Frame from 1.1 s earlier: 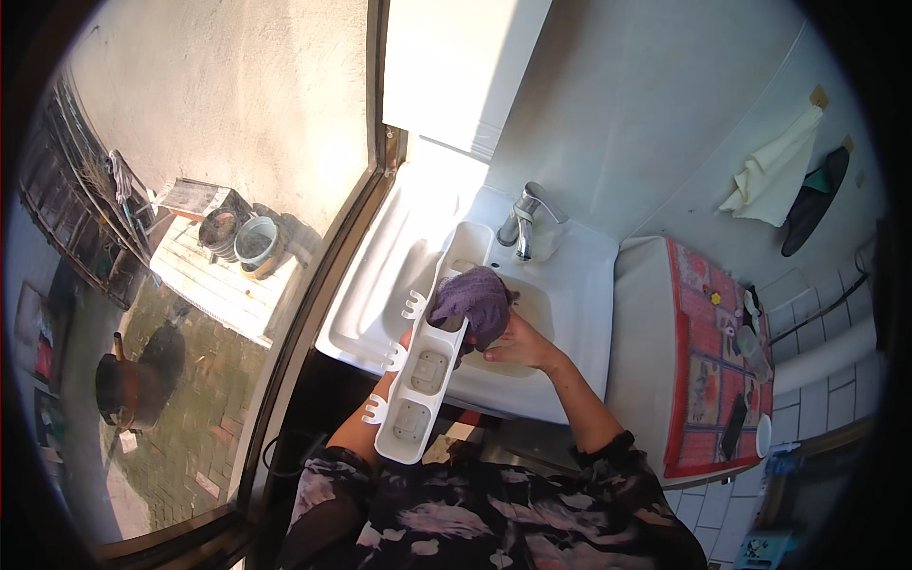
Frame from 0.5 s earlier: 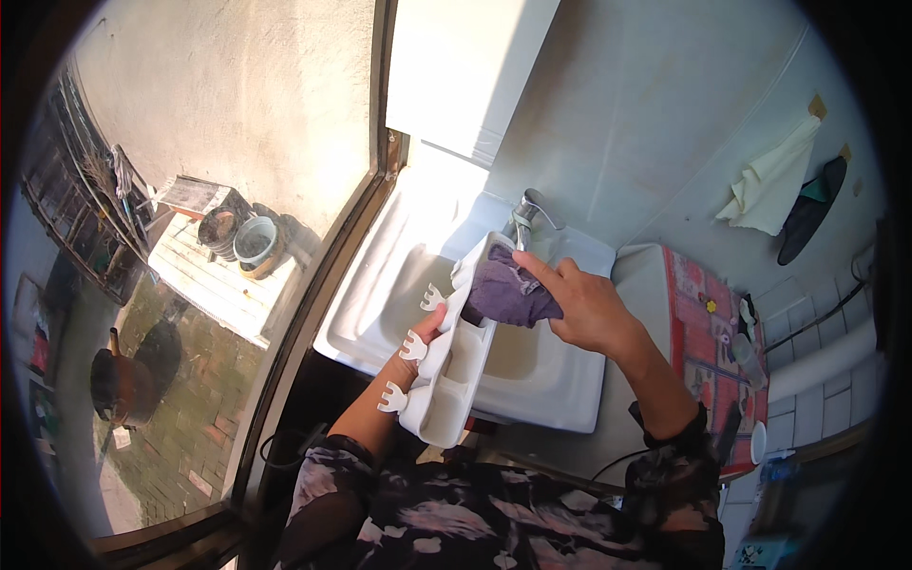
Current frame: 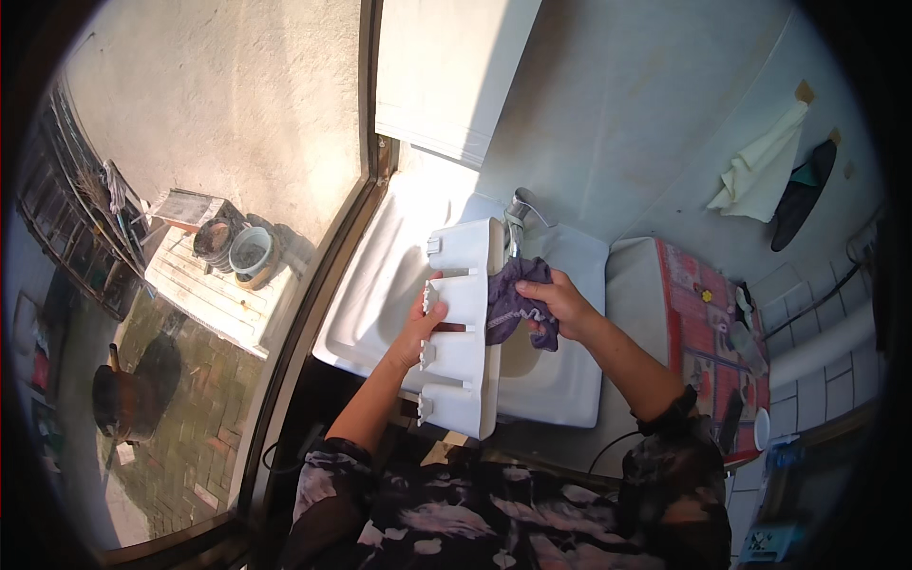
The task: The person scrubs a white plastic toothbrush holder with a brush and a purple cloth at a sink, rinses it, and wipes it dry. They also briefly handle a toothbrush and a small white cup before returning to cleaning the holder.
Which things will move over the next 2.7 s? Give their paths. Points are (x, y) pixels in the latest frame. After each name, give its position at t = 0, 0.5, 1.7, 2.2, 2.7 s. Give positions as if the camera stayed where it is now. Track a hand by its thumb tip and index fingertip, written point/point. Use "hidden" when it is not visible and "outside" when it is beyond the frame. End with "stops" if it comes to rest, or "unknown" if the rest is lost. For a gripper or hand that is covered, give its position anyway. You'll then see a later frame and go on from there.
right hand: (513, 297)/(512, 295) (506, 333)/(513, 308) (546, 282)/(530, 246) (553, 277)/(532, 259) (542, 293)/(533, 266)

